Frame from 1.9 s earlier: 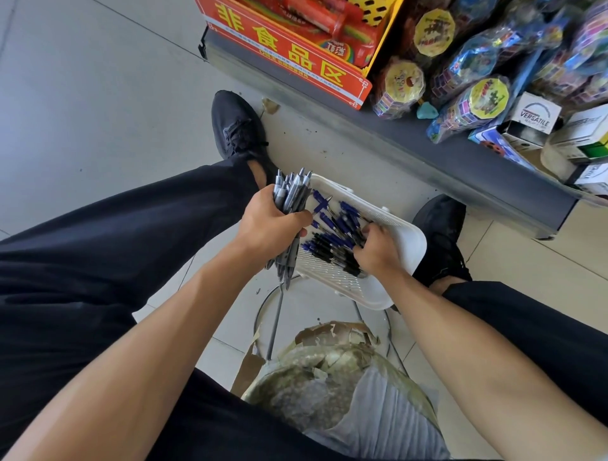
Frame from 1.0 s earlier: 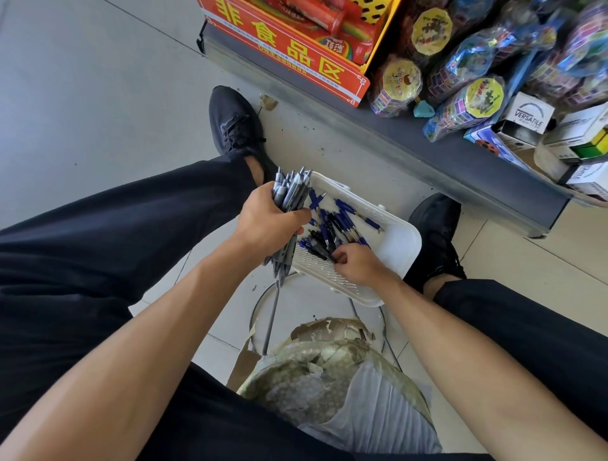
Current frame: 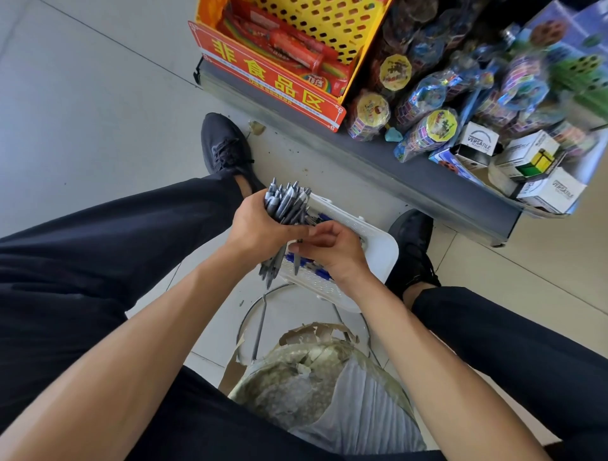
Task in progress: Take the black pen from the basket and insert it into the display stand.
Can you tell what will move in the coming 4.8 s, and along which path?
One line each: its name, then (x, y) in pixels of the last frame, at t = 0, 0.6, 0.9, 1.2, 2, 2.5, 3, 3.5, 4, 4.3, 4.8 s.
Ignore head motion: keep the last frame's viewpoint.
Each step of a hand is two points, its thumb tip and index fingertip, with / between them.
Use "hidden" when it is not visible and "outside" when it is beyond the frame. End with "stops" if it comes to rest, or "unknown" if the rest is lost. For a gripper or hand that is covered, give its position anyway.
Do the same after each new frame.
bunch of black and grey pens: (281, 226) (285, 227) (306, 205) (353, 183) (570, 68) outside hidden hidden hidden hidden hidden
left hand: (316, 230)/(294, 212) (309, 224)/(294, 214) (332, 204)/(319, 187) (386, 175)/(378, 149) outside outside unknown
right hand: (292, 251)/(308, 235) (303, 238)/(305, 231) (328, 219)/(334, 194) (385, 197)/(395, 159) outside unknown

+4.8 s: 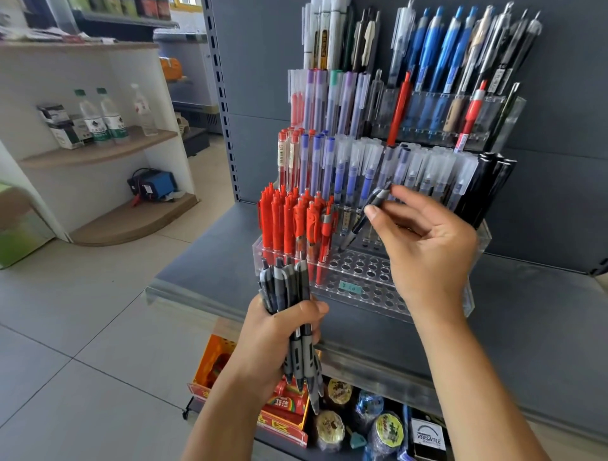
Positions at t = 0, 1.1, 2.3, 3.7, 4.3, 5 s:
bunch of black and grey pens: (295, 326) (304, 337) (296, 322) (315, 350) (312, 347) (303, 350)
black and grey pen: (362, 220) (339, 236) hidden hidden hidden hidden
black and grey pen: hidden (322, 335) (349, 229) (342, 235) stops
black and grey pen: hidden hidden hidden (331, 343) (332, 307) (357, 227)
left hand: (326, 312)/(310, 311) (351, 319)/(341, 310) (332, 292)/(313, 298) (356, 332)/(352, 332) (353, 333)/(347, 333) (340, 340)/(335, 341)
right hand: (371, 207)/(395, 181) (318, 286)/(317, 282) (363, 203)/(367, 192) (329, 281)/(331, 280) (333, 271)/(338, 258) (369, 201)/(383, 181)

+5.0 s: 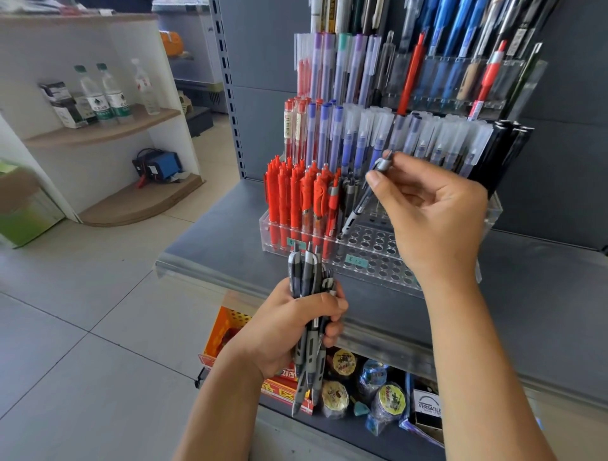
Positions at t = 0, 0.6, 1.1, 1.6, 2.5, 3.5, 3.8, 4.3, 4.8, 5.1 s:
bunch of black and grey pens: (310, 317) (303, 315) (313, 317) (325, 321) (325, 322) (318, 317) (318, 314) (308, 314) (316, 319) (317, 317)
black and grey pen: (364, 198) (341, 220) (344, 217) stops
black and grey pen: hidden hidden hidden hidden (357, 282) (384, 192) (370, 199) (359, 207) stops
left hand: (345, 308)/(340, 309) (338, 304)/(331, 306) (350, 295)/(345, 300) (368, 301)/(357, 314) (373, 302)/(353, 320) (359, 296)/(339, 305) (358, 290)/(335, 306) (348, 290)/(328, 305) (353, 296)/(347, 308) (356, 292)/(357, 304)
right hand: (376, 171)/(392, 150) (340, 206)/(359, 182) (322, 266)/(340, 272) (346, 264)/(357, 273) (364, 220)/(373, 235) (392, 184)/(389, 195) (372, 195)/(387, 165) (358, 209)/(364, 193) (330, 264)/(340, 285) (333, 273)/(341, 275)

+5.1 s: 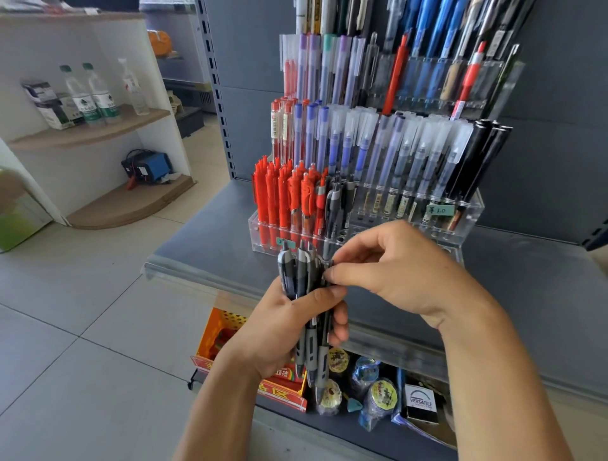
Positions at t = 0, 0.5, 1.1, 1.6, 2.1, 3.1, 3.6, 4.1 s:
black and grey pen: (325, 325) (339, 278) (384, 186) (350, 206) (345, 211) (349, 204) stops
black and grey pen: hidden hidden hidden hidden hidden (324, 315) (334, 271) (370, 198)
left hand: (343, 290)/(345, 301) (347, 280)/(345, 307) (345, 287)/(333, 294) (346, 287)/(332, 298) (345, 289)/(332, 299) (336, 312)/(363, 305) (341, 309)/(359, 305) (329, 305)/(344, 297)
right hand: (321, 272)/(329, 273) (340, 246)/(345, 222) (394, 172)/(414, 147) (355, 194)/(369, 167) (349, 206)/(357, 178) (329, 277)/(332, 269) (343, 246)/(344, 227) (386, 188)/(394, 174)

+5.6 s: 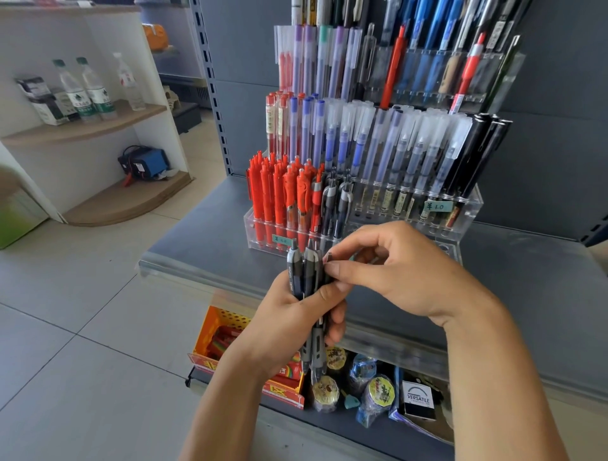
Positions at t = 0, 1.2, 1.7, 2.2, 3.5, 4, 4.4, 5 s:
bunch of black and grey pens: (308, 312) (305, 308) (307, 307) (305, 307) stops
black and grey pen: (323, 312) (401, 183) (372, 194) (356, 205) (360, 200) stops
black and grey pen: hidden hidden hidden hidden (325, 303) (325, 268) (345, 233) (403, 187)
left hand: (350, 280)/(344, 297) (344, 280)/(323, 298) (346, 281)/(320, 304) (343, 280)/(311, 307) (350, 274)/(339, 310) (341, 268)/(332, 299) (345, 273)/(326, 302) (341, 271)/(306, 295)
right hand: (321, 262)/(323, 263) (408, 172)/(426, 149) (377, 185)/(389, 160) (356, 204)/(358, 178) (324, 256)/(324, 248) (324, 246)/(327, 246) (345, 233)/(345, 219) (407, 185)/(410, 170)

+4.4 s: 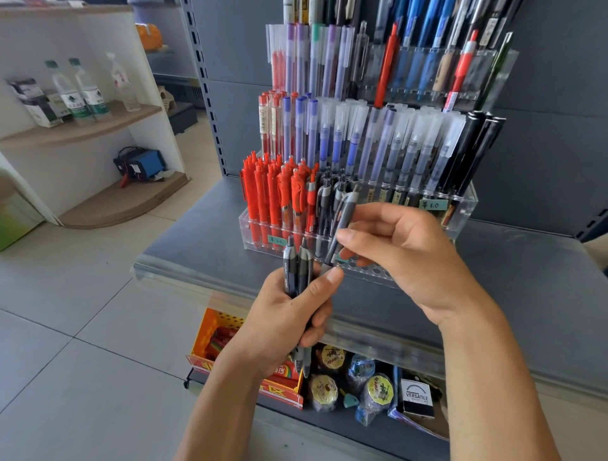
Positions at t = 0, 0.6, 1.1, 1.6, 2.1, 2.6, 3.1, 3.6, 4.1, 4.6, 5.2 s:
bunch of black and grey pens: (299, 304) (299, 304) (299, 304) (299, 304) (303, 306) (313, 307) (312, 307) (307, 307) (310, 308) stops
black and grey pen: (339, 233) (397, 186) (360, 198) (355, 204) (355, 204) (355, 204) hidden hidden hidden hidden hidden
black and grey pen: hidden hidden hidden hidden (315, 295) (334, 276) (342, 254) (394, 190) (365, 200) (351, 214) (348, 215)
left hand: (340, 273)/(321, 303) (337, 272)/(302, 296) (336, 270)/(304, 294) (337, 270)/(309, 292) (351, 282)/(333, 304) (361, 292)/(329, 307) (356, 289)/(327, 308) (350, 289)/(318, 311) (351, 290)/(324, 311) stops
right hand: (340, 234)/(340, 219) (401, 184)/(404, 169) (363, 195)/(364, 176) (350, 216)/(359, 185) (315, 268)/(326, 275) (346, 245)/(350, 246) (354, 241)/(357, 235) (406, 183)/(415, 179) (379, 188)/(381, 186) (360, 209)/(359, 202) (357, 217)/(365, 209)

